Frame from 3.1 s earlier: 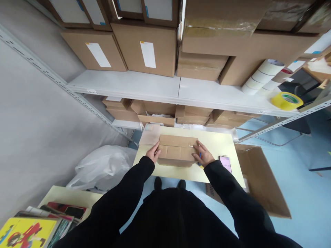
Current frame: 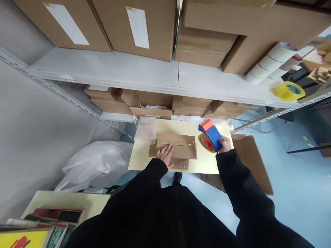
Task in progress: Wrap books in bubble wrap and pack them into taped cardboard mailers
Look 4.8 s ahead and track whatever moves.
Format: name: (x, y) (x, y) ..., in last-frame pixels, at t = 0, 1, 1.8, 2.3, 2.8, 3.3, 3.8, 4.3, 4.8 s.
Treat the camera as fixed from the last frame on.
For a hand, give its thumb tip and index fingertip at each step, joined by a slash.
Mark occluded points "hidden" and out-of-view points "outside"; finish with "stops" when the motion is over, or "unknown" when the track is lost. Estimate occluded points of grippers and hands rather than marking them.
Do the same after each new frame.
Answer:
small brown cardboard box: (175, 149) (168, 156) (168, 156) (168, 156) (176, 159) (186, 162) (200, 158) (209, 149) (212, 146)
blue and orange tape dispenser: hidden (181, 143) (177, 144) (174, 145) (175, 146) (180, 147) (197, 145) (233, 143) (235, 148)
left hand: (172, 165)/(173, 147) (172, 138)/(171, 139) (157, 147)/(156, 148) (171, 151)/(170, 151) unknown

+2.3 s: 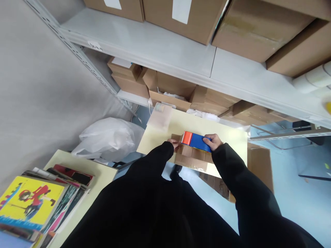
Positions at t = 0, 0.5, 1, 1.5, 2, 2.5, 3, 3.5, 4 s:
small brown cardboard box: (191, 155) (202, 160) (213, 166) (230, 165) (241, 157) (242, 154) (229, 151) (245, 155) (245, 153)
blue and orange tape dispenser: (196, 141) (196, 142) (196, 142) (209, 143) (248, 151) (246, 158) (225, 154) stops
right hand: (203, 139)/(208, 144) (203, 139)/(208, 145) (202, 139)/(207, 144) (211, 139)/(217, 144) (252, 149)/(257, 154) (250, 158)/(254, 162) (228, 153)/(231, 155) (226, 152)/(229, 153) (224, 150)/(229, 152)

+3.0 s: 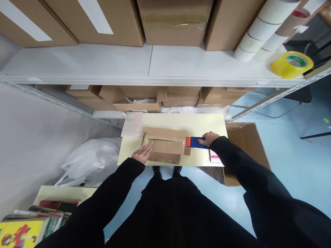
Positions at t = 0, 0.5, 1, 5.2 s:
small brown cardboard box: (164, 144) (164, 145) (165, 144) (157, 139)
blue and orange tape dispenser: (197, 143) (193, 143) (190, 143) (177, 158)
left hand: (148, 153)/(153, 149) (166, 157)/(166, 132) (166, 156)/(165, 132) (134, 151)/(135, 152)
right hand: (199, 141)/(204, 142) (195, 141)/(201, 141) (191, 140)/(199, 140) unknown

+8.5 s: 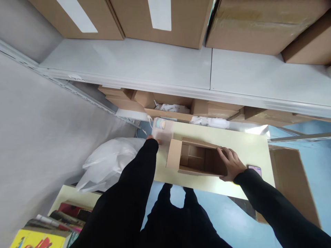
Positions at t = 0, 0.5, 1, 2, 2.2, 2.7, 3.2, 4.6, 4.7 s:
small brown cardboard box: (198, 158) (199, 158) (199, 159) (203, 163) (202, 163) (203, 159) (202, 157) (198, 165) (199, 166)
book in white wrap: (163, 132) (156, 133) (146, 134) (216, 161) (216, 161) (213, 166) (213, 165) (222, 207) (222, 207)
right hand: (221, 175)/(219, 149) (221, 175)/(219, 149) (221, 175)/(219, 150) (217, 174)/(228, 148) (218, 176)/(229, 148) (217, 176)/(230, 148) (216, 178)/(226, 148) (218, 176)/(229, 151) unknown

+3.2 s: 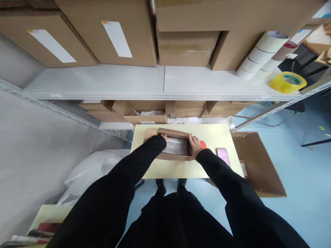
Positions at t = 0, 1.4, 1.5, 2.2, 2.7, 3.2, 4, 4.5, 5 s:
small brown cardboard box: (173, 145) (168, 151) (168, 151) (168, 146) (169, 146) (167, 150) stops
blue and orange tape dispenser: (203, 145) (203, 145) (203, 145) (203, 145) (203, 145) (203, 145) (203, 145) (204, 152) (195, 151)
book in white wrap: (175, 146) (158, 154) (158, 154) (158, 154) (158, 154) hidden hidden hidden hidden
left hand: (169, 147)/(166, 137) (149, 161)/(147, 148) (151, 171)/(148, 149) (150, 158)/(151, 151) (152, 156)/(148, 146) (150, 157)/(146, 146) (161, 165)/(159, 148) (157, 165)/(158, 148) (156, 167)/(158, 150)

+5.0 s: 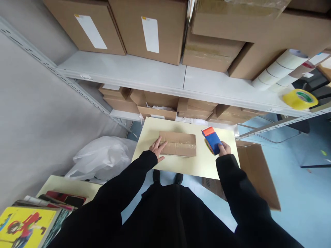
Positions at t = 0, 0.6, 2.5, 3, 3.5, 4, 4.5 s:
small brown cardboard box: (177, 144) (175, 146) (182, 149) (182, 149) (182, 148) (187, 148) (177, 144)
blue and orange tape dispenser: (204, 149) (182, 145) (161, 137) (160, 137) (168, 135) (179, 127) (216, 136)
left hand: (162, 158)/(166, 142) (167, 151)/(165, 140) (166, 146)/(165, 149) (168, 149)/(163, 146) (170, 158)/(171, 131) (169, 158)/(171, 133) (159, 156)/(163, 131)

